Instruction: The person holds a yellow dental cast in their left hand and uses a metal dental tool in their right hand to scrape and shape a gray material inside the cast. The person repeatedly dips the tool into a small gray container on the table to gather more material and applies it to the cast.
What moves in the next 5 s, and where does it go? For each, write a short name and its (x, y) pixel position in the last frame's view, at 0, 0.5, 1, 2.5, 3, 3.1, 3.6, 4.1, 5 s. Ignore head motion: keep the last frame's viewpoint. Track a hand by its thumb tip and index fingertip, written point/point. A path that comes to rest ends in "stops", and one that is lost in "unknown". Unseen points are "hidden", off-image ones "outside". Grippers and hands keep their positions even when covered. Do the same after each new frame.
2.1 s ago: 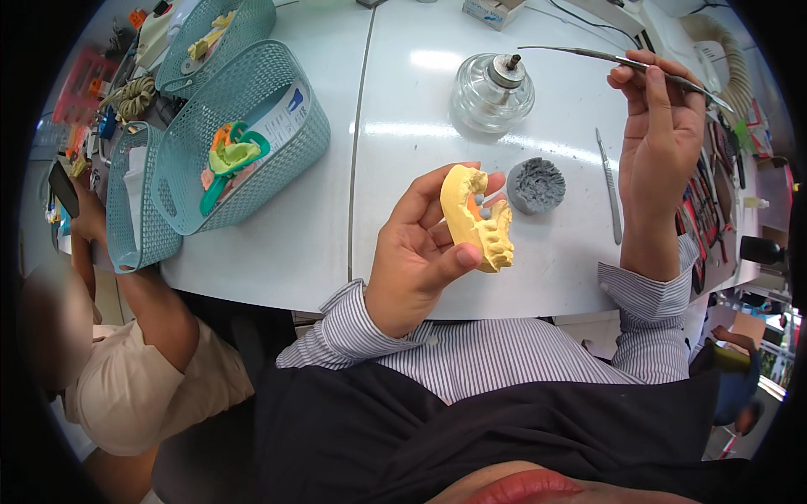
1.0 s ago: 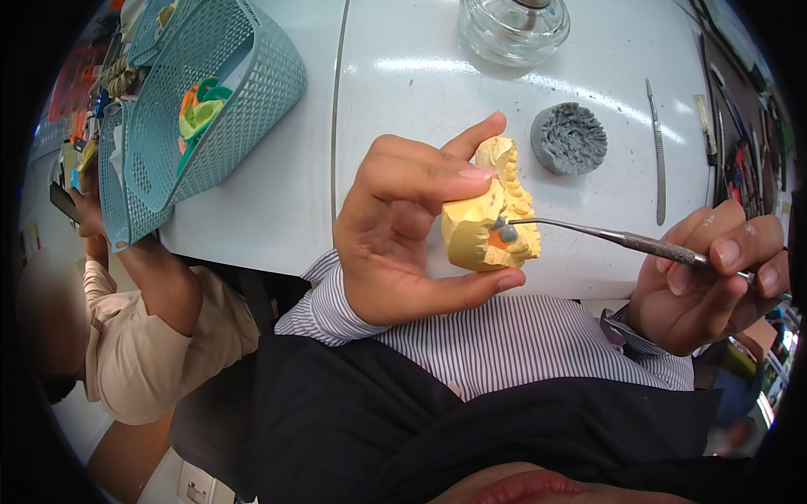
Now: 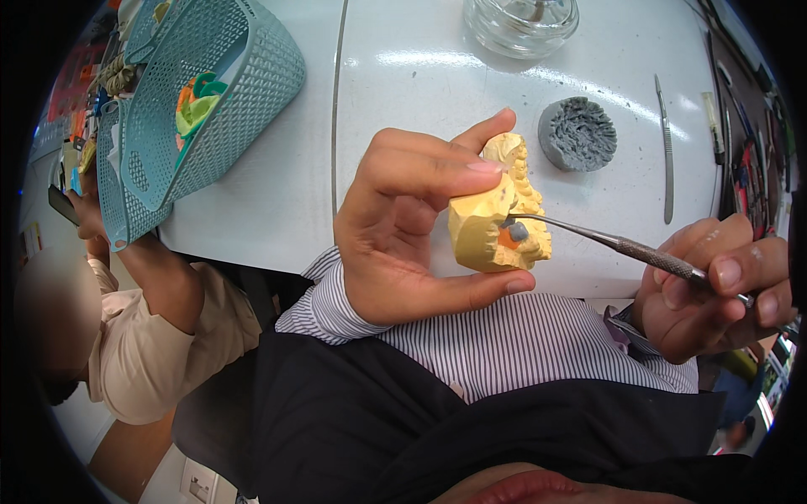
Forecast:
yellow dental cast: (499, 210) (500, 211) hidden (494, 209) (456, 209) (452, 215) (472, 187) (492, 196) (502, 214)
metal dental wax tool with curved tip: (653, 257) (653, 257) (653, 257) (722, 84) (686, 62) (687, 62) (696, 72) (700, 74) (729, 118)
right hand: (737, 313)/(781, 253) (726, 308)/(782, 254) (719, 282)/(703, 256) (759, 164)/(764, 128) (715, 111)/(722, 93) (720, 114)/(724, 94) (719, 111)/(721, 87) (726, 117)/(726, 88) (734, 126)/(730, 89)

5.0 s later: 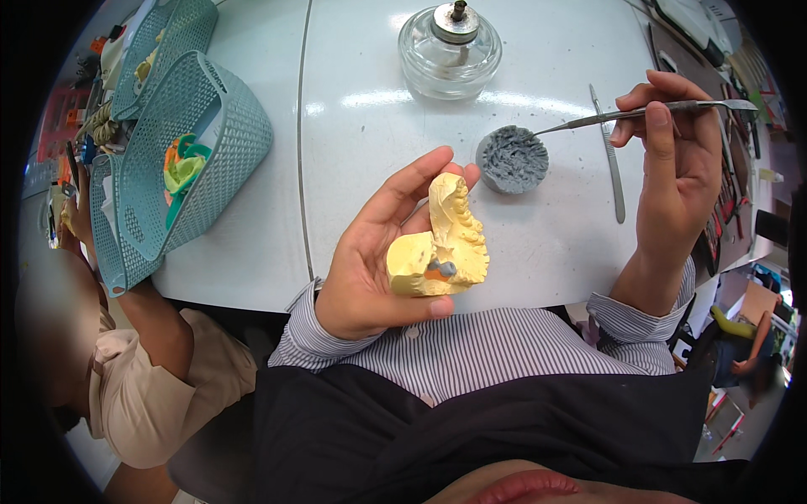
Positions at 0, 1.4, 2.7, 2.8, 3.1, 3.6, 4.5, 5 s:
metal dental wax tool with curved tip: (653, 110) (592, 266) (568, 291) (569, 291) (568, 291) (570, 292) (641, 174) (651, 97)
left hand: (460, 306)/(437, 149) (469, 306)/(407, 136) (468, 303)/(422, 143) (468, 303)/(422, 143) unknown
right hand: (659, 115)/(652, 80) (690, 287)/(704, 274) (654, 312)/(677, 293) (654, 312)/(677, 293) (654, 308)/(678, 290) (658, 311)/(684, 295) (709, 197)/(715, 181) (709, 159)/(708, 127)

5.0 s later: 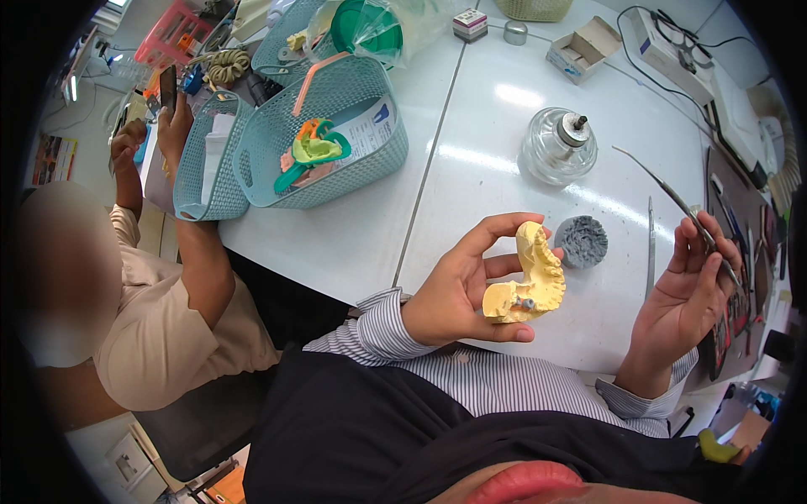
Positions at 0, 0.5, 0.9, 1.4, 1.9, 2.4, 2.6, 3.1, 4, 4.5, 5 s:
yellow dental cast: (531, 277) (528, 273) (517, 261) (509, 247) (502, 257) (505, 261) (502, 260) (502, 272) (525, 289) (524, 281) (528, 279)
metal dental wax tool with curved tip: (687, 212) (670, 189) (664, 188) (663, 184) (671, 182) (686, 184) (696, 222) (687, 227) (634, 311) (608, 350) (605, 349)
left hand: (529, 344)/(536, 216) (534, 316)/(531, 214) (519, 305)/(504, 204) (519, 287)/(486, 185) (524, 304)/(464, 212) (528, 320)/(463, 198) (506, 346)/(462, 181) (464, 350)/(500, 205) (499, 352)/(541, 220) (517, 348)/(520, 229) (523, 342)/(520, 226)
right hand: (719, 261)/(723, 237) (691, 229)/(692, 206) (690, 228)/(689, 202) (691, 227)/(688, 201) (700, 228)/(691, 193) (710, 229)/(702, 196) (735, 244)/(729, 217) (701, 229)/(698, 211) (691, 328)/(702, 324) (652, 382)/(685, 371) (646, 381)/(675, 370)

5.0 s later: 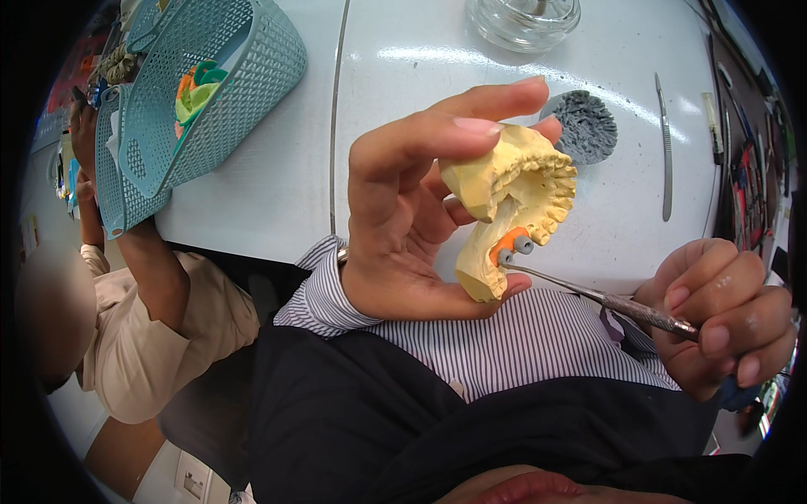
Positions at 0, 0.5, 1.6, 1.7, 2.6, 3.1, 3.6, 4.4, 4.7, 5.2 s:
yellow dental cast: (509, 202) hidden (505, 199) (506, 198) (516, 222) (516, 216) (520, 212) (526, 207) (499, 187) (493, 165)
metal dental wax tool with curved tip: (643, 312) (645, 308) (654, 306) (647, 307) (650, 279) (648, 274) (648, 267) (704, 71) (695, 68) (704, 71)
right hand: (700, 372)/(741, 368) (702, 365)/(742, 360) (724, 355)/(746, 367) (723, 355)/(745, 368) (726, 309)/(749, 309) (733, 307)/(756, 297) (745, 293)/(764, 274) (736, 125)/(732, 92) (729, 121)/(723, 88) (742, 126)/(735, 93)

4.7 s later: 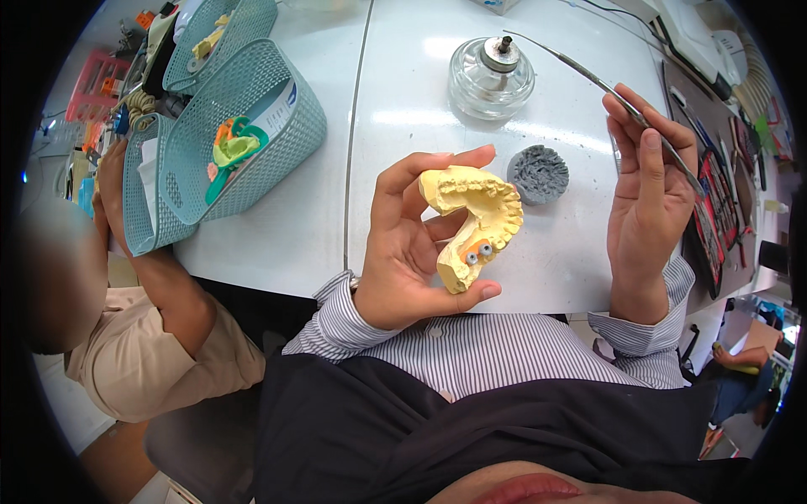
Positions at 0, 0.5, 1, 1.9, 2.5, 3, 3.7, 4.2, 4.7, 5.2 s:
metal dental wax tool with curved tip: (624, 103) (633, 103) (657, 139) (660, 142) (610, 253) (609, 259) (602, 257) (601, 252) (611, 258) (612, 255)
left hand: (493, 289)/(450, 149) (487, 274)/(426, 127) (494, 297)/(423, 128) (496, 300)/(427, 130) (500, 301)/(406, 129) (507, 304)/(406, 136) unknown
right hand: (657, 137)/(649, 111) (670, 136)/(661, 112) (676, 144)/(669, 125) (695, 150)/(688, 126) (687, 263)/(704, 257) (682, 265)/(701, 260) (673, 262)/(693, 257) (671, 257)/(688, 256) (685, 271)/(701, 265) (685, 266)/(698, 257)

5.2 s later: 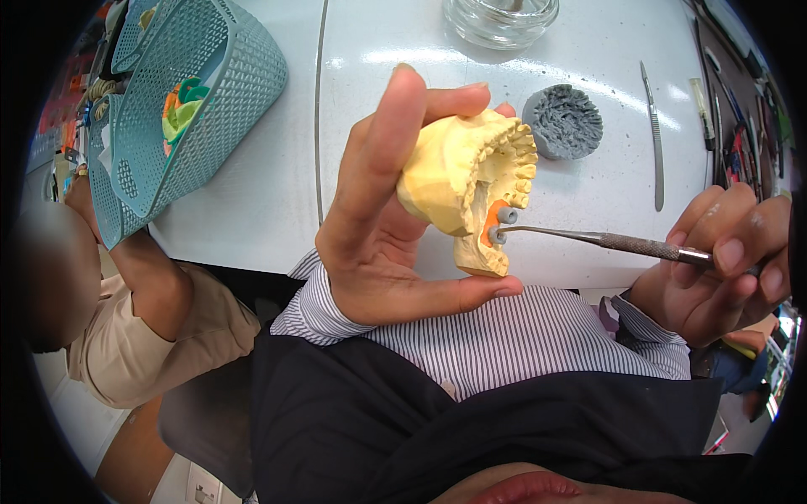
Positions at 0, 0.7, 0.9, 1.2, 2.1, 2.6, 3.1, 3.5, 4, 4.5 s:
yellow dental cast: (460, 201) (445, 224) (447, 227) (450, 230) (450, 230) (455, 235) (459, 237) stops
metal dental wax tool with curved tip: (651, 247) (750, 175) (752, 172) (751, 172) (754, 168) (750, 161) stops
right hand: (737, 286)/(754, 279) (784, 207)/(784, 182) unknown

